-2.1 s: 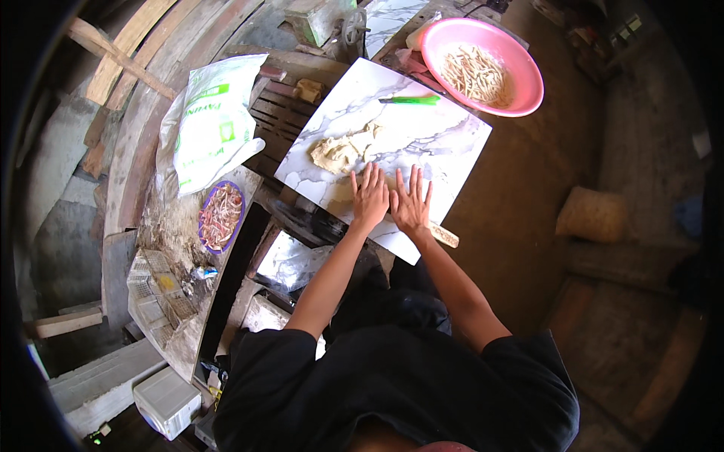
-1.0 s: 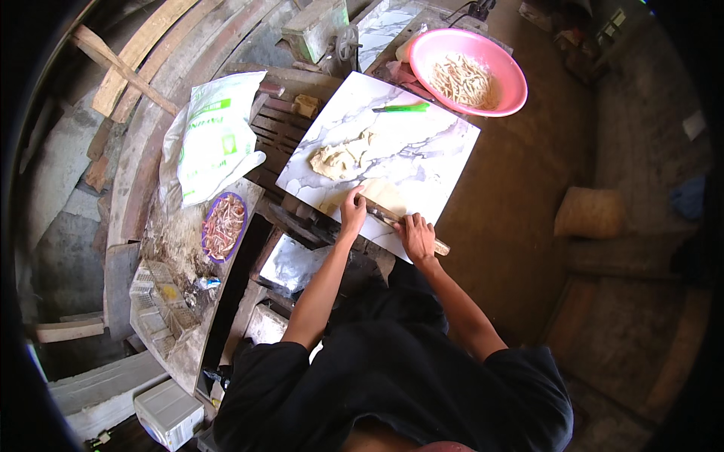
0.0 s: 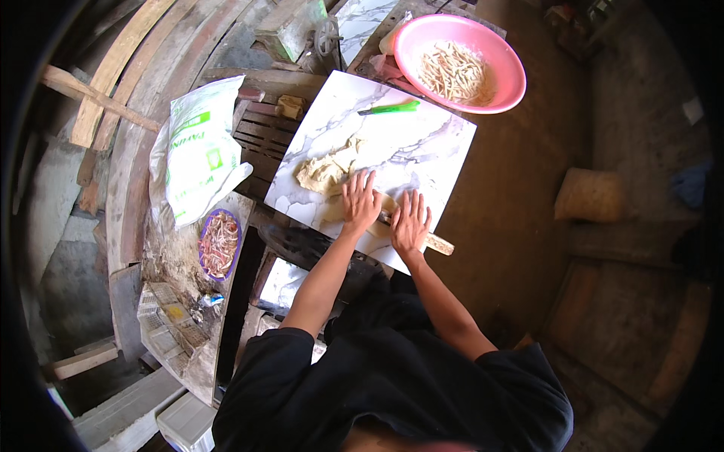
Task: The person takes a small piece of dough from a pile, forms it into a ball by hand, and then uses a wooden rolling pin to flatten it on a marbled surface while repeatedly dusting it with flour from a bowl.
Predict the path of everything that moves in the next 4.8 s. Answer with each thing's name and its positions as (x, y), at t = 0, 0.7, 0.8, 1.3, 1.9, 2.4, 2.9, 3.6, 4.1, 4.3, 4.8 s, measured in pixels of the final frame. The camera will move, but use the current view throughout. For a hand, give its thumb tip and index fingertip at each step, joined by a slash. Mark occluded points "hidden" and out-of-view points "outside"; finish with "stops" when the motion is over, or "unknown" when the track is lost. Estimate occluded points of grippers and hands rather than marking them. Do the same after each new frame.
left hand: (374, 194)/(372, 174) (381, 185)/(373, 165) (383, 185)/(375, 164) (382, 179)/(373, 160) (384, 171)/(379, 158) (382, 175)/(376, 160) (377, 187)/(372, 171) (389, 176)/(385, 161) (370, 190)/(368, 178) (369, 184)/(367, 174) (381, 181)/(377, 168)
right hand: (398, 214)/(408, 197) (401, 201)/(412, 180) (403, 198)/(413, 177) (399, 190)/(411, 169) (402, 191)/(417, 175) (397, 191)/(411, 172) (387, 207)/(398, 188) (398, 191)/(413, 171) (394, 218)/(400, 210) (396, 212)/(402, 210) (406, 203)/(416, 182)

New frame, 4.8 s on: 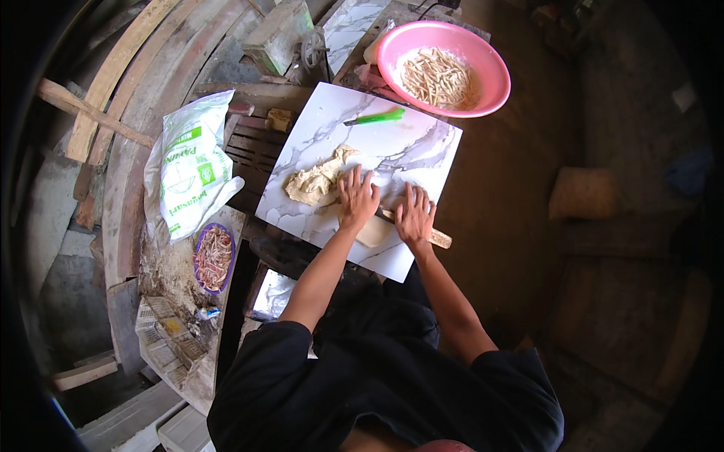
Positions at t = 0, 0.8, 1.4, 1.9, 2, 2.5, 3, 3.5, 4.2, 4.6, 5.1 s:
wooden rolling pin: (400, 220) (398, 215) (406, 199) (370, 203) (362, 202) (365, 202) (374, 207) (389, 214) (377, 211) (369, 210) (361, 206)
small flattened dough piece: (374, 227) (374, 222) (376, 197) (367, 218) (367, 223) (371, 227) (375, 229) (360, 220) (354, 218) (342, 215) (348, 216)
left hand: (373, 189)/(369, 176) (367, 194)/(365, 187) (372, 211)/(361, 201) (335, 217)/(312, 215) (319, 213)/(299, 212) (317, 213)/(295, 212) (347, 221)/(322, 219) (361, 230)/(341, 228) (357, 233)/(349, 235) (348, 235)/(343, 238) (335, 228)/(313, 229)
right hand: (399, 210)/(408, 189) (403, 207)/(408, 209) (402, 186)/(407, 184) (356, 194)/(338, 179) (340, 191)/(322, 175) (337, 197)/(319, 182) (359, 213)/(341, 198) (381, 226)/(361, 214) (381, 225)/(367, 213) (365, 207)/(363, 201) (351, 202)/(330, 194)

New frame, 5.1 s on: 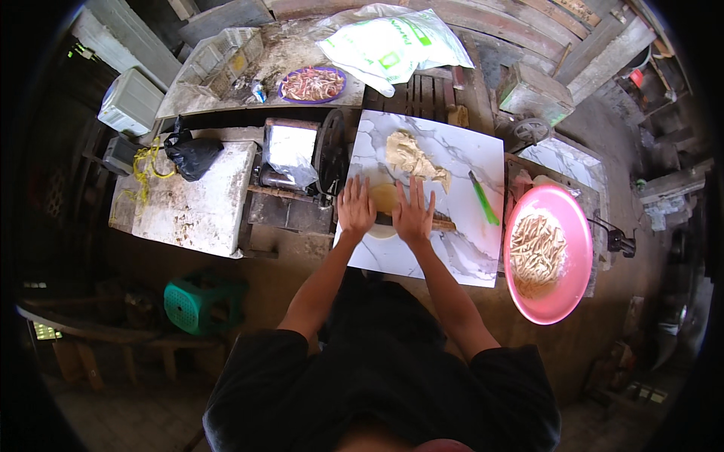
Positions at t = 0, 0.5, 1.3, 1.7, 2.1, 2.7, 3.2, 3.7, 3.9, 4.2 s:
wooden rolling pin: (396, 220) (398, 226) (402, 214) (397, 238) (399, 214) (397, 231) (411, 228) (403, 241) (405, 224) (405, 226)
small flattened dough piece: (384, 210) (384, 208) (386, 219) (385, 207) (385, 223) (388, 213) (399, 223) (389, 231) (385, 236) (387, 237)
left hand: (369, 200)/(363, 179) (374, 210)/(370, 190) (379, 191)/(373, 169) (372, 234)/(369, 214) (377, 191)/(371, 172) (370, 216)/(367, 216) (386, 210)/(384, 195) (377, 229)/(378, 208) (383, 199)/(383, 178) (384, 207)/(383, 186)
right hand: (397, 210)/(400, 187) (395, 218)/(398, 197) (396, 196)/(399, 176) (387, 246)/(388, 226) (392, 197)/(397, 177) (404, 228)/(410, 229) (415, 225)/(422, 209) unknown

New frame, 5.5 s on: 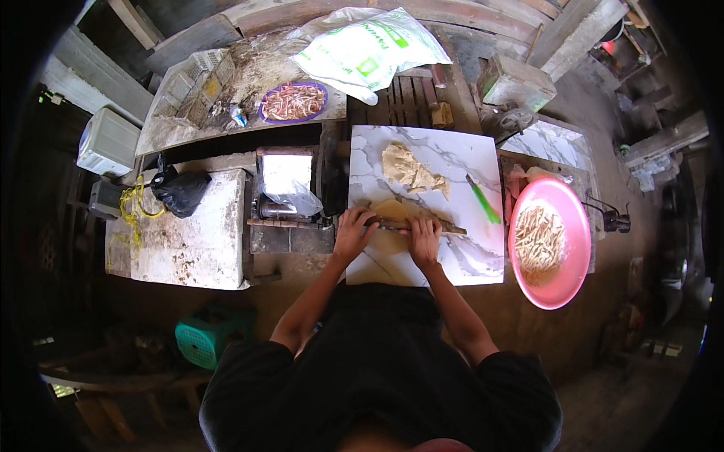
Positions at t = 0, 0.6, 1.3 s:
small flattened dough piece: (389, 226) (386, 241) (385, 245)
left hand: (375, 229)/(373, 217) (380, 194)/(374, 200) (380, 202)/(374, 182)
right hand: (401, 236)/(410, 222) (403, 210)/(407, 205) (400, 213)/(401, 192)

